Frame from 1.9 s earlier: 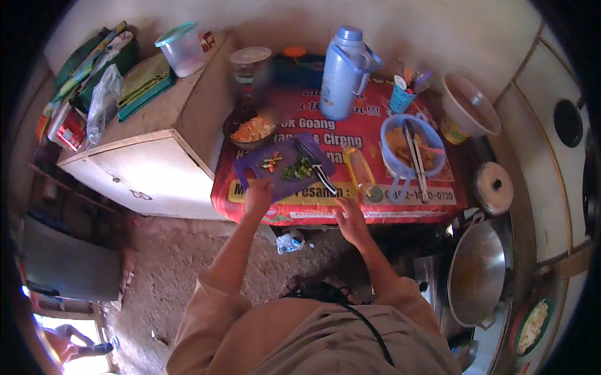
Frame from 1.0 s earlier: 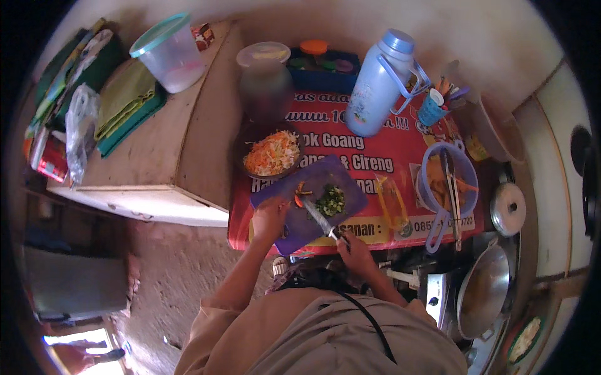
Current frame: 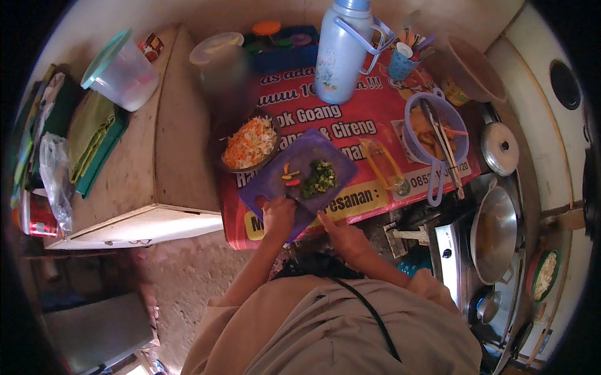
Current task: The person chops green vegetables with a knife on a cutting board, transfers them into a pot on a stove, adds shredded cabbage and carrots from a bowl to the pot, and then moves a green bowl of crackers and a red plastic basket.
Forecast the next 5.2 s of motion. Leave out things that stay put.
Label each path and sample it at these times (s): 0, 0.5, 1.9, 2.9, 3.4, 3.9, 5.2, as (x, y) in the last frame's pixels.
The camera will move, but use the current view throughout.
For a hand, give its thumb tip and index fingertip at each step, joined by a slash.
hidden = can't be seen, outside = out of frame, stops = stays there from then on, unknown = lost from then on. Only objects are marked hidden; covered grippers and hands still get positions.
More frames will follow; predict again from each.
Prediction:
kitchen knife with black and white handle: (308, 210) (310, 206) (308, 211) (309, 215) (321, 213) hidden (310, 204)
small red and orange chili peppers: (290, 176) (290, 176) (290, 176) (290, 176) (290, 176) hidden (291, 189)
left hand: (294, 207)/(294, 206) (295, 203)/(292, 202) (290, 207)/(289, 207) (291, 205)/(290, 207) (278, 178)/(280, 172) (303, 173)/(303, 168) (297, 199)/(298, 197)

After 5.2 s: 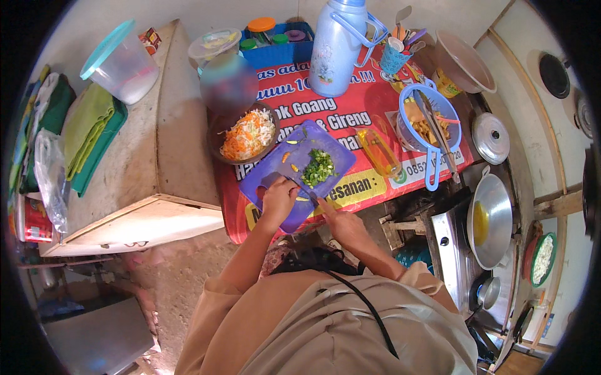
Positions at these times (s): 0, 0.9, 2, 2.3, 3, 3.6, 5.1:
kitchen knife with black and white handle: (310, 194) (304, 187) (306, 183) (306, 185) (302, 185) stops
right hand: (327, 218)/(323, 201) (321, 206)/(318, 188) (321, 204)/(319, 185) (321, 206)/(317, 189) stops

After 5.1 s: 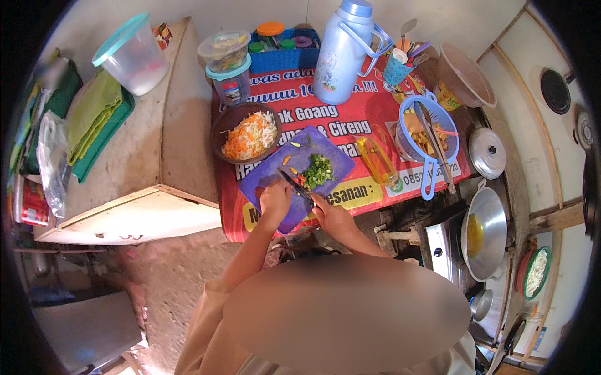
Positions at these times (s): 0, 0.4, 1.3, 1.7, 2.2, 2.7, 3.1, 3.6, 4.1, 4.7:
kitchen knife with black and white handle: (300, 189) (298, 190) (304, 196) (309, 197) (308, 200) (307, 202) (306, 200) (315, 200) stops
left hand: (289, 188)/(286, 188) (289, 191)/(288, 189) (291, 195)/(289, 195) (296, 192)/(293, 191) (291, 191)/(291, 189) (290, 193)/(289, 191) (288, 193)/(286, 191) (282, 188)/(280, 188) (277, 178)/(280, 176) (295, 169)/(295, 167)
right hand: (314, 211)/(313, 193) (310, 213)/(310, 197) (321, 215)/(318, 198) (326, 218)/(323, 202) (326, 223)/(324, 205) (324, 222)/(321, 207) (324, 222)/(321, 205) (328, 219)/(328, 203) stops

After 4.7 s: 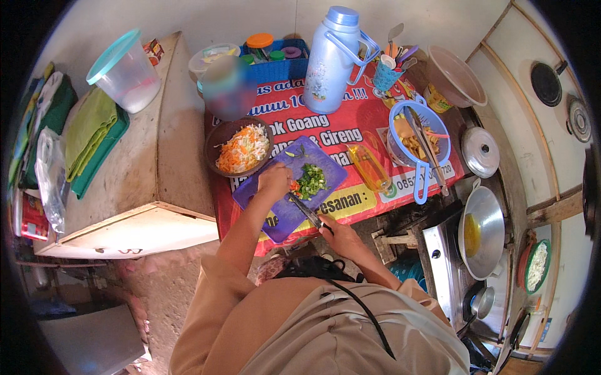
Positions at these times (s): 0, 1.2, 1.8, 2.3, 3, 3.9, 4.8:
left hand: (288, 180)/(288, 178) (283, 207)/(286, 206) (283, 205)/(283, 203) (284, 201)/(285, 199) (284, 203)/(283, 202) (283, 204)/(279, 205) (277, 176)/(279, 170)

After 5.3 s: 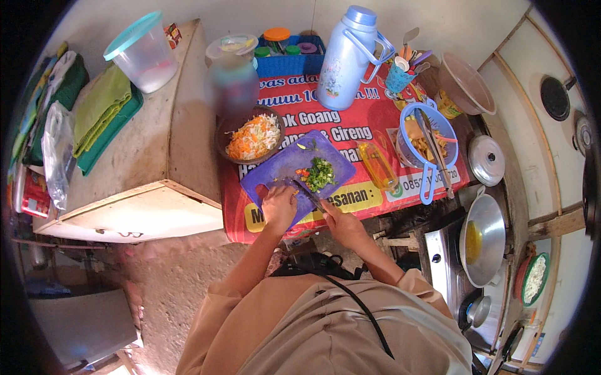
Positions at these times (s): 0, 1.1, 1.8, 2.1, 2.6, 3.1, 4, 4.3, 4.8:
left hand: (293, 196)/(293, 193) (291, 199)/(292, 197) (288, 195)/(287, 195) (276, 183)/(276, 180) (300, 150)/(302, 148) (294, 190)/(292, 184) (288, 195)/(289, 190) stops

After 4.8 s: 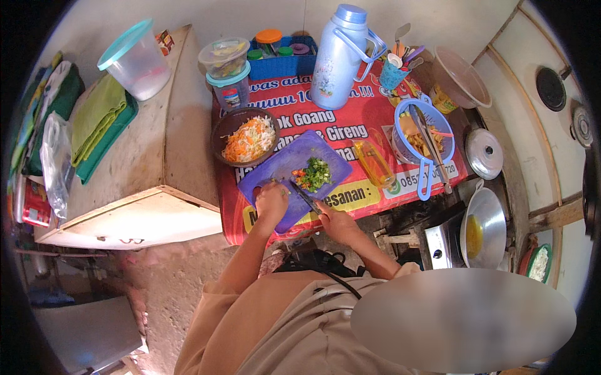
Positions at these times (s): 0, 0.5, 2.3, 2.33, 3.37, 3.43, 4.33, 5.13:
purple plastic cutting board: (295, 181) (295, 181) (308, 190) (310, 190) (326, 214) (331, 221) (452, 304) (471, 310)
kitchen knife with black and white handle: (306, 199) (301, 201) (345, 195) (347, 195) (370, 203) (376, 210) (472, 333) (472, 327)
small red and orange chili peppers: (299, 175) (299, 175) (310, 183) (312, 182) (329, 208) (335, 215) (458, 305) (478, 313)
left hand: (286, 194)/(284, 193) (285, 194)/(282, 193) (266, 188)/(265, 183) (266, 187)/(265, 182) (293, 180)/(298, 179) (298, 189)/(302, 184) (447, 291)/(447, 286) (467, 300)/(465, 297)
right hand: (322, 216)/(318, 202) (315, 218)/(312, 203) (333, 211)/(336, 211) (335, 211)/(338, 211) (365, 224)/(367, 224) (370, 230)/(372, 231) (462, 347)/(465, 341) (468, 340)/(469, 335)

